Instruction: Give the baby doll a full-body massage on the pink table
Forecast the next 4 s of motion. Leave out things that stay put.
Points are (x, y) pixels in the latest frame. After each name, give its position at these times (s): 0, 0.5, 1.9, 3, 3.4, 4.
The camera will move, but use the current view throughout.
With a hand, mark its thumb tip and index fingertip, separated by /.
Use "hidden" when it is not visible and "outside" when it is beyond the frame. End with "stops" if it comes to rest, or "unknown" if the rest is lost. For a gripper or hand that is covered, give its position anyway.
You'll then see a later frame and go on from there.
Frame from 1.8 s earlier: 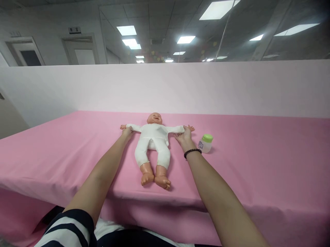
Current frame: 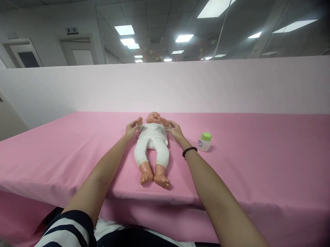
left hand: (141, 127)/(138, 121) (138, 126)/(134, 121) (125, 125)/(124, 128) stops
right hand: (165, 128)/(165, 123) (173, 123)/(176, 120) (184, 124)/(189, 126) (184, 125)/(188, 126) unknown

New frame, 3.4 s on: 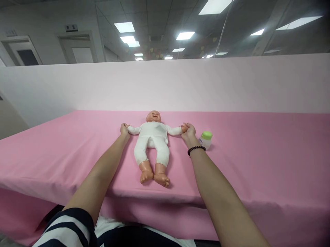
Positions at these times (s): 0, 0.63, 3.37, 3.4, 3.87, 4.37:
left hand: (126, 124)/(125, 127) (125, 124)/(125, 126) (131, 121)/(128, 122) (132, 122)/(129, 123) (137, 130)/(135, 128) (133, 121)/(132, 120)

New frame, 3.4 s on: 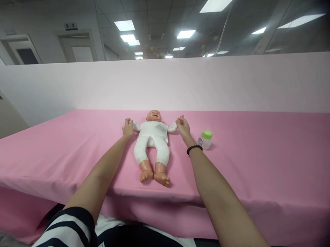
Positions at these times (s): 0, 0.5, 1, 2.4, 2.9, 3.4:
left hand: (132, 121)/(129, 122) (137, 130)/(135, 128) (133, 121)/(132, 120) (137, 119)/(137, 119) (136, 123)/(134, 122) (135, 134)/(139, 130)
right hand: (175, 122)/(178, 120) (169, 128)/(173, 126) (176, 120)/(178, 117) (172, 122)/(173, 118) (172, 126)/(176, 120) (172, 135)/(169, 133)

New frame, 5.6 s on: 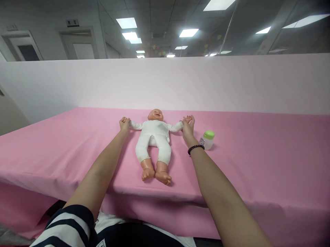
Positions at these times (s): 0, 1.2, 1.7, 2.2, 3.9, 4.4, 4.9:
left hand: (130, 117)/(126, 117) (134, 119)/(135, 120) (136, 120)/(129, 117) (140, 123)/(136, 119) (153, 141)/(143, 139) (151, 172)/(142, 169) (137, 150)/(130, 149)
right hand: (182, 119)/(191, 114) (178, 123)/(181, 115) (176, 123)/(178, 119) (173, 123)/(179, 120) (189, 124)/(190, 124) unknown

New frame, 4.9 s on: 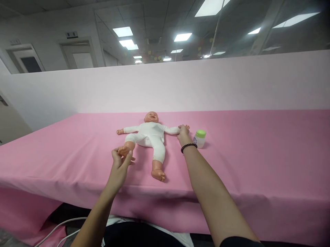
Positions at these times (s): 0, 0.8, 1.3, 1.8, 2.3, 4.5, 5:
left hand: (131, 151)/(125, 149) (125, 153)/(121, 153) (146, 129)/(144, 128) (131, 134)/(127, 130) (129, 140)/(124, 139) (138, 131)/(133, 130) (136, 130)/(132, 128)
right hand: (179, 126)/(183, 124) (174, 123)/(180, 119) (156, 127)/(151, 118) (173, 121)/(178, 116) (174, 123)/(180, 119) (163, 122)/(165, 115) (166, 122)/(167, 115)

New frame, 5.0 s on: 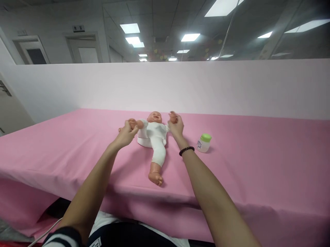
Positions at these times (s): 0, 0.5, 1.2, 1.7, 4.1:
left hand: (139, 129)/(135, 127) (126, 146)/(122, 146) (123, 172)/(125, 165) unknown
right hand: (170, 123)/(172, 115) (184, 126)/(191, 123) (175, 133)/(182, 129) (155, 175)/(159, 166) (173, 168)/(167, 160)

